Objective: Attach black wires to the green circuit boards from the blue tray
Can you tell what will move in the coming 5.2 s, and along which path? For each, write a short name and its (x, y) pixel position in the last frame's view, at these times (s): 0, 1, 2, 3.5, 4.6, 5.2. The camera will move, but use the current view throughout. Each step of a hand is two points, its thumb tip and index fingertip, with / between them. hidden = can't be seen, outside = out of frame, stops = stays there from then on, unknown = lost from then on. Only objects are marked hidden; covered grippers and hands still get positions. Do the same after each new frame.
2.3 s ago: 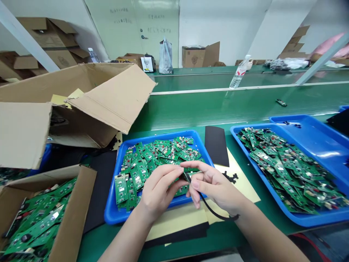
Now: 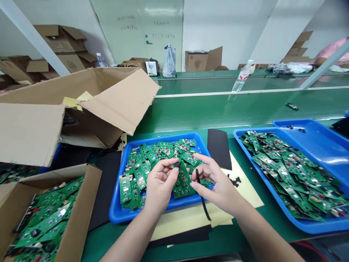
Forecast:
green circuit board: hidden hidden hidden (168, 159) (175, 170) (172, 174)
thin black strip: (203, 200) (201, 194) hidden (187, 177) (184, 173) (186, 171)
left hand: (179, 168)/(178, 161) (179, 164)/(179, 164) (171, 166)/(178, 165) (171, 158)/(176, 158) (185, 171)/(183, 175) (186, 175)/(183, 175)
right hand: (194, 184)/(192, 157) (188, 176)/(188, 154) (276, 145)/(272, 136) (179, 161)/(174, 162) (188, 176)/(183, 172) (196, 176)/(188, 155)

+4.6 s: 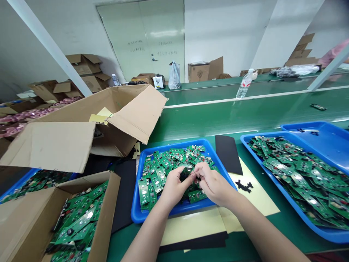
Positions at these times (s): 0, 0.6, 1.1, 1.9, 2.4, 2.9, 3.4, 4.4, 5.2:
green circuit board: (188, 175) (186, 177) (187, 179) (183, 175) (188, 180) (190, 182) (191, 183) (193, 179) (192, 176)
thin black strip: (197, 177) (199, 174) (195, 205) (199, 193) (196, 171) (198, 176) (198, 175) (196, 173) (195, 170)
left hand: (197, 175)/(195, 179) (199, 179)/(196, 179) (204, 187)/(195, 193) (198, 175)/(197, 176) (191, 171)/(199, 173) (194, 175)/(200, 177) (194, 173)/(196, 180) (195, 172)/(194, 185) (193, 172)/(194, 184)
right hand: (201, 180)/(195, 176) (208, 179)/(200, 159) (208, 175)/(194, 162) (196, 171)/(195, 172) (200, 172)/(197, 176) (198, 176)/(197, 181) (198, 175)/(199, 182) (200, 170)/(196, 173) (198, 172)/(195, 170)

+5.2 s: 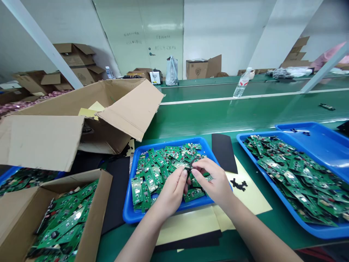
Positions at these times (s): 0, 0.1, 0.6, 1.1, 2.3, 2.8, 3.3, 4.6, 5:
green circuit board: (187, 175) (189, 177) (189, 173) (182, 169) (191, 178) (192, 176) (192, 175) (191, 196) (192, 173)
thin black strip: (191, 170) (191, 170) (196, 164) (192, 181) (212, 203) (200, 176) (196, 174) (193, 180) (200, 162)
left hand: (188, 171)/(190, 184) (190, 173)/(193, 184) (193, 178)/(196, 165) (185, 174)/(188, 159) (194, 186)/(195, 167) (194, 183)/(197, 167) (195, 183)/(200, 168) (196, 188)/(203, 187) (190, 179)/(197, 165)
right hand: (194, 171)/(191, 170) (195, 170)/(193, 171) (196, 171)/(196, 172) (205, 169)/(199, 167) (194, 178)/(193, 179) (195, 177)/(194, 177) (198, 174)/(195, 176) (205, 173)/(194, 176) (214, 153)/(207, 156)

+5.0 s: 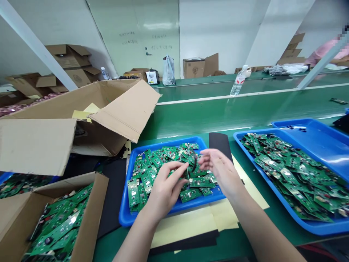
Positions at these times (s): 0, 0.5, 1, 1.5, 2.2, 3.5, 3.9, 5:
green circuit board: (187, 174) (188, 177) (188, 179) (187, 176) (184, 176) (188, 178) (192, 183) (187, 174)
thin black strip: (195, 162) (200, 198) (207, 193) (207, 191) (199, 191) (190, 177) (190, 175) (188, 166)
left hand: (185, 180)/(192, 166) (182, 178)/(191, 168) (183, 179)/(189, 167) (182, 179)/(189, 169) (185, 181)/(186, 166) (190, 185)/(190, 173) (188, 182)/(192, 171) (182, 176)/(185, 171)
right hand: (209, 153)/(202, 157) (190, 180)/(194, 184) (190, 182)/(196, 188) (189, 181)/(189, 181) (187, 180)/(190, 181) (193, 180)/(192, 184) (193, 179)/(191, 184) (193, 173)/(194, 172)

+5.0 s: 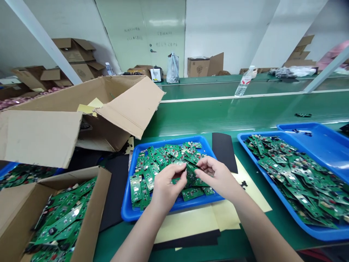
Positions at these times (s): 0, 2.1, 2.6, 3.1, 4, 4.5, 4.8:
green circuit board: hidden hidden hidden (176, 163) (176, 172) (181, 177) (182, 177)
thin black strip: (193, 164) hidden hidden (204, 150) (193, 162) (187, 164) (187, 164)
left hand: (186, 173)/(189, 169) (177, 164)/(179, 162) (175, 164)/(177, 162) (182, 167)/(178, 154) (179, 162)/(177, 160) (186, 166)/(186, 165) (188, 167)/(188, 167)

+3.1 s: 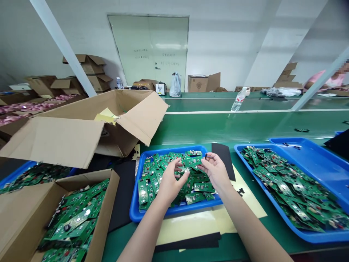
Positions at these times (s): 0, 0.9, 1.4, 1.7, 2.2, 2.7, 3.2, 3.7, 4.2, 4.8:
green circuit board: (182, 168) (182, 175) (186, 180) (187, 180) (188, 181) (188, 183) (190, 182) (191, 181) (191, 181) (191, 175)
thin black strip: (206, 156) (196, 167) (191, 168) (192, 169) (191, 171) (191, 171) (192, 170) (193, 170) (193, 169) (193, 167)
left hand: (187, 172)/(183, 160) (185, 166)/(183, 165) (191, 170)/(190, 170) (193, 171)/(192, 171) (193, 173)/(196, 172) (192, 174)/(195, 169) (193, 172)/(195, 170) (195, 172)/(196, 171) (195, 172)/(196, 173) (192, 170)/(194, 167)
right hand: (202, 159)/(207, 156) (198, 168)/(195, 165) (196, 172)/(188, 169) (197, 173)/(192, 157) (196, 175)/(189, 159) (196, 175)/(189, 160) (197, 174)/(191, 158) (198, 171)/(193, 159) (199, 170)/(193, 172) (202, 168)/(198, 166)

